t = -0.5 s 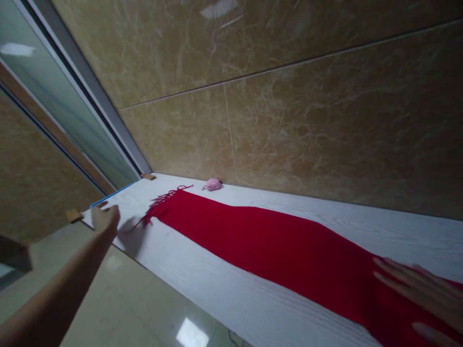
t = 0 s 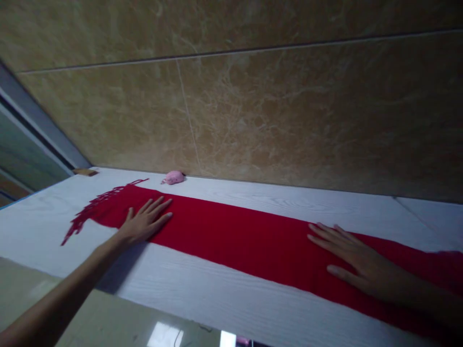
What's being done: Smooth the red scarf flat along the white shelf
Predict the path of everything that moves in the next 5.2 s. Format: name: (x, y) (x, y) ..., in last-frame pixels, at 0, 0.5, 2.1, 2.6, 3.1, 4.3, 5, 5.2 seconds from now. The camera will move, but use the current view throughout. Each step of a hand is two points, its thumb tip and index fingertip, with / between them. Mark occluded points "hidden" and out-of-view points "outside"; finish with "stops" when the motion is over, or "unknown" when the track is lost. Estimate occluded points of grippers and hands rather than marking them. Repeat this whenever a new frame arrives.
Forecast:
red fringed scarf: (282, 249) (282, 253) (263, 258) (257, 256) (253, 255) (278, 248) stops
left hand: (171, 213)/(173, 200) (149, 204)/(150, 199) (144, 184)/(136, 179) (141, 208)/(135, 196) (142, 220)/(139, 214) (244, 277)/(242, 281) (249, 279)/(251, 275) (239, 272)/(241, 269)
right hand: (326, 269)/(308, 237) (326, 259)/(307, 231) (317, 251)/(305, 223) (303, 267)/(288, 235) (302, 269)/(287, 252) (278, 309)/(278, 297) (279, 277)/(282, 286) (280, 276)/(284, 284)

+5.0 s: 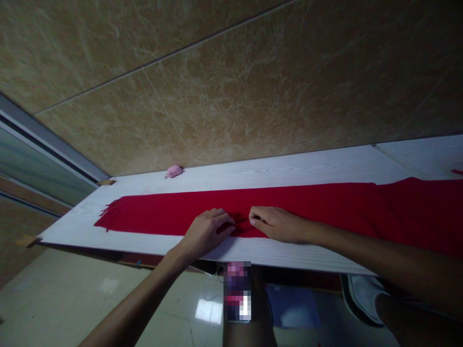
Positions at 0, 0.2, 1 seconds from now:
red fringed scarf: (253, 202) (251, 201) (242, 204)
left hand: (232, 228)/(233, 226) (224, 225)/(226, 223) (259, 233)/(262, 235)
right hand: (251, 221)/(254, 227) (251, 220)/(255, 225) (246, 214)/(247, 220)

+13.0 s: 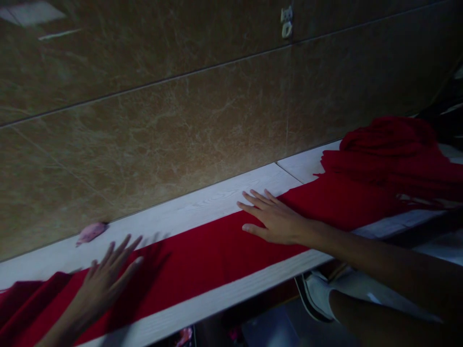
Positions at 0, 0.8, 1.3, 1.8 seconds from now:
red fringed scarf: (213, 253) (209, 258) (208, 255) (205, 257)
right hand: (241, 230)/(237, 205) (221, 272)/(215, 236) stops

